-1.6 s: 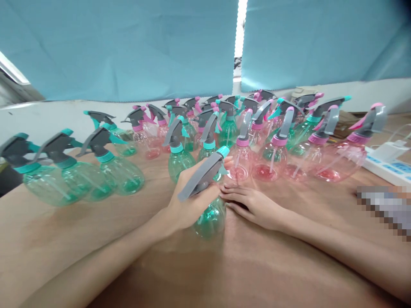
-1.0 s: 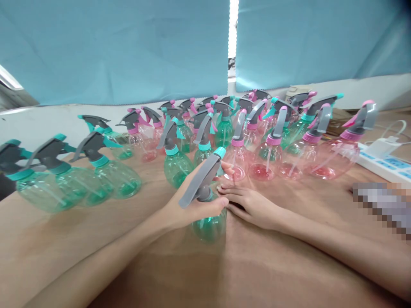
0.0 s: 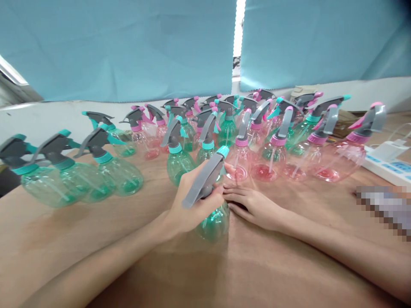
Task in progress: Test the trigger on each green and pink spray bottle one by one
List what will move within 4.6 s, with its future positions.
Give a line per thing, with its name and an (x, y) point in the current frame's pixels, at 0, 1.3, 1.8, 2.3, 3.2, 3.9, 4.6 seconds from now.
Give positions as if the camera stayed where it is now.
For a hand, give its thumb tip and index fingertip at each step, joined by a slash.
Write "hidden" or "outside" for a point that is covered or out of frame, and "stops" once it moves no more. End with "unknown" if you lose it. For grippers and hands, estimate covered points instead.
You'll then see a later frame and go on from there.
green spray bottle: (209, 204) (210, 206) (210, 205) (211, 206) (210, 207) (208, 213) (209, 208)
left hand: (222, 193)/(232, 173) (221, 189)/(230, 179) (220, 188)/(227, 179) (222, 188)/(227, 184) (224, 188)/(230, 178) (219, 193)/(223, 194) (222, 189)/(226, 185)

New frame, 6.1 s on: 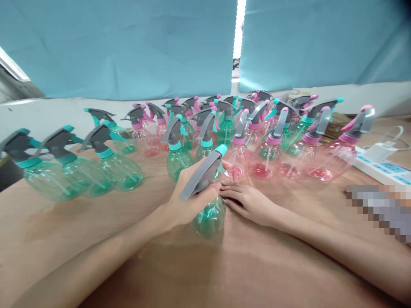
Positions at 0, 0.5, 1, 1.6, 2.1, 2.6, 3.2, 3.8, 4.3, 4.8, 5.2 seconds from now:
green spray bottle: (207, 202) (202, 206) (203, 208) (203, 210) (173, 216) (137, 179) (146, 167) (147, 162) stops
green spray bottle: (178, 156) (178, 156) (178, 156) (178, 156) (178, 156) (178, 156) (178, 156) (177, 171) (185, 205) (223, 229) (207, 210)
left hand: (219, 186)/(229, 168) (213, 185)/(219, 180) unknown
right hand: (226, 202)/(214, 197) (225, 201)/(214, 197) (225, 201)/(214, 196) (224, 203)/(214, 197) (198, 188)/(194, 180) (165, 169)/(181, 146) (166, 161)/(182, 153) (167, 174)/(183, 165) (176, 212)/(193, 199) (214, 265)/(218, 220) (237, 218)/(230, 198)

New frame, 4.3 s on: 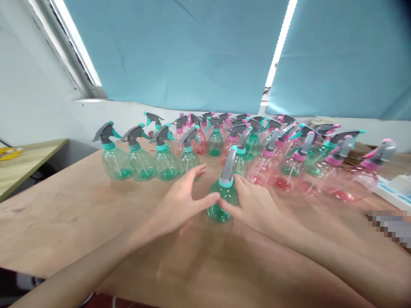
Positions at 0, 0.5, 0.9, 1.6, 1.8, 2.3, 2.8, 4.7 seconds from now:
green spray bottle: (223, 193) (261, 213) (249, 196) (247, 195) stops
left hand: (216, 193)/(206, 165) (274, 197)/(276, 182) (260, 183)/(267, 172) unknown
right hand: (219, 196)/(229, 190) (252, 239)/(253, 208) (263, 215)/(256, 198) (256, 207)/(244, 198) stops

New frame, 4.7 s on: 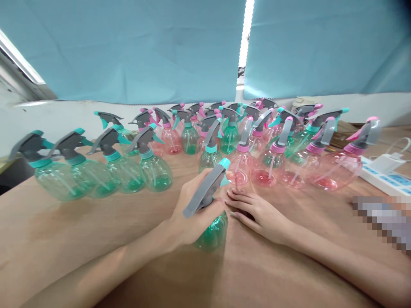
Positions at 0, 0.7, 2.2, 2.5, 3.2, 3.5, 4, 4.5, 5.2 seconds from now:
green spray bottle: (209, 213) hidden hidden (205, 205) stops

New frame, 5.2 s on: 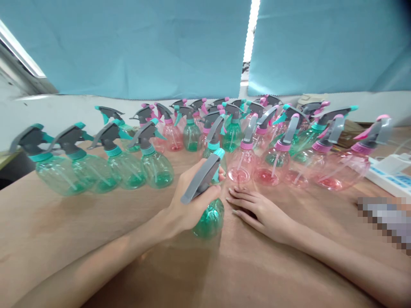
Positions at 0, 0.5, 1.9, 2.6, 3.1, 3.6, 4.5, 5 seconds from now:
green spray bottle: (206, 201) (207, 199) (216, 211) (215, 211) (216, 211) (216, 212) (202, 212) (182, 169)
left hand: (220, 188)/(223, 180) (219, 185)/(226, 166) (233, 203)/(235, 180) (230, 200)/(229, 192) unknown
right hand: (237, 213)/(226, 202) (237, 213)/(226, 202) (236, 212)/(225, 202) (237, 213)/(225, 203) (237, 213)/(226, 202) (237, 212)/(226, 203) (234, 204)/(229, 198) (218, 167)/(224, 148)

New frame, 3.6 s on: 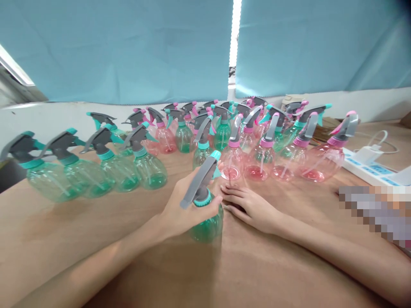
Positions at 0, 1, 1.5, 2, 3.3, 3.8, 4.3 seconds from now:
green spray bottle: (204, 206) (192, 208) (173, 170) hidden (174, 159) stops
green spray bottle: (202, 152) (202, 152) (202, 152) (202, 152) (206, 237) (197, 222) (189, 208)
left hand: (217, 196)/(218, 181) (200, 215)/(199, 196) (180, 170)/(174, 158) unknown
right hand: (227, 208)/(218, 200) (225, 200)/(220, 196) (207, 166)/(213, 148) (193, 167)/(203, 142) (204, 284)/(204, 216) (227, 212)/(221, 196) (226, 216)/(220, 194)

